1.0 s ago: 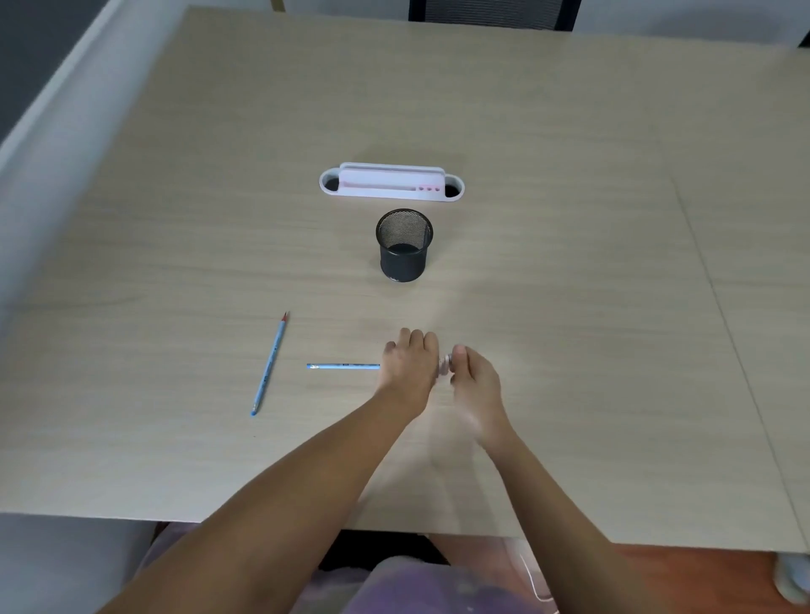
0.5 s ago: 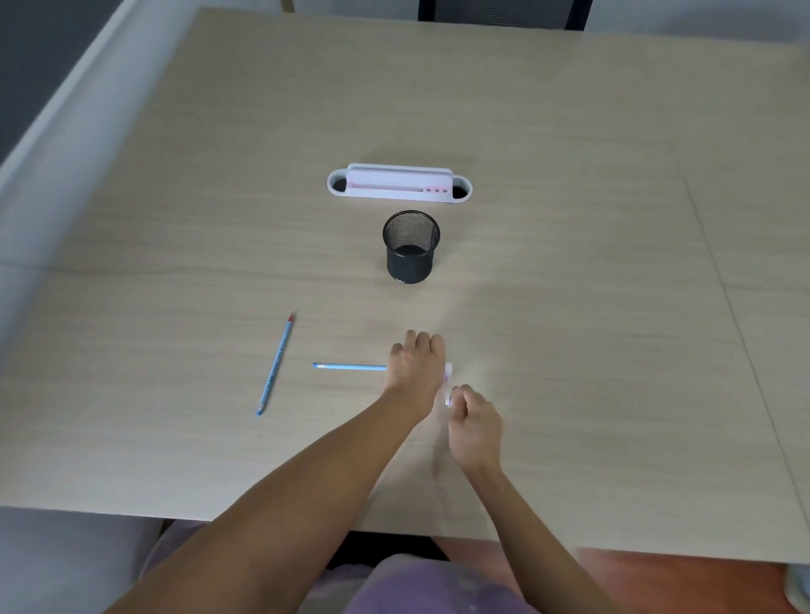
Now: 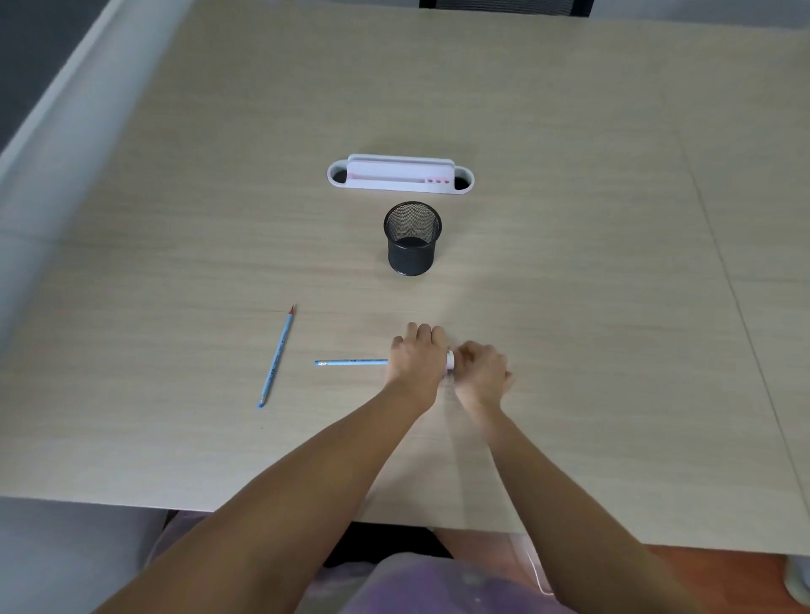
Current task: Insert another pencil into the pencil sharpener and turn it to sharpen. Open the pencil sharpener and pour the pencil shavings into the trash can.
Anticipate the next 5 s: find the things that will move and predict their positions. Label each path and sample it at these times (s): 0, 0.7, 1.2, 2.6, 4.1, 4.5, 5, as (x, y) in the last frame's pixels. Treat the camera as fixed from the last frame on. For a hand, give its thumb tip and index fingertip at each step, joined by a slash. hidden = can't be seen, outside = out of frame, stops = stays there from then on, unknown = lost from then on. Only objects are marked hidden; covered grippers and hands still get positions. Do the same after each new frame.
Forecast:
pink translucent shavings drawer: hidden hidden hidden hidden (76, 586) outside outside
blue pencil: (364, 362) (351, 340) (360, 358) (298, 360) stops
left hand: (423, 375)/(428, 340) (388, 364)/(411, 304) (394, 359)/(379, 370) (390, 386)/(384, 344) (106, 586)/(66, 596) outside outside
right hand: (460, 353)/(455, 369) (427, 399)/(429, 343) (423, 379)/(421, 347) (423, 378)/(419, 346) (154, 476)/(131, 440) (123, 522)/(108, 471) (133, 514)/(104, 470)

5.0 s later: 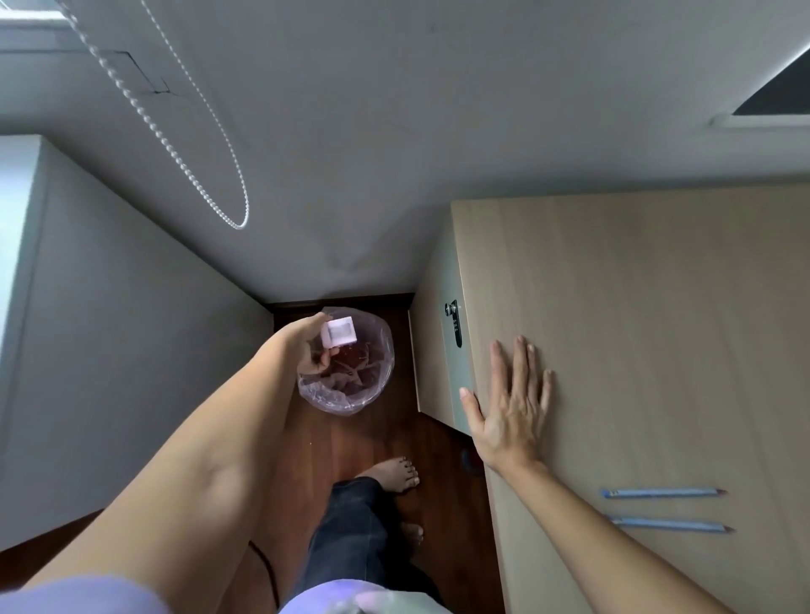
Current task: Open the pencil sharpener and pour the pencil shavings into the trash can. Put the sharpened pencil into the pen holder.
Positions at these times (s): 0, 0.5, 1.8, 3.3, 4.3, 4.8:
pink translucent shavings drawer: (338, 333) (333, 338) (634, 464) outside hidden hidden
blue pencil: (663, 492) (663, 492) (663, 492) (663, 492) (651, 462) outside
blue pencil: (670, 524) (670, 524) (670, 524) (670, 524) (669, 528) outside
left hand: (334, 324)/(335, 337) (328, 333)/(330, 341) (623, 498)/(621, 447) outside (700, 464)/(682, 451) outside
right hand: (468, 388)/(501, 345) (468, 390)/(501, 343) outside outside (715, 524)/(704, 549) outside

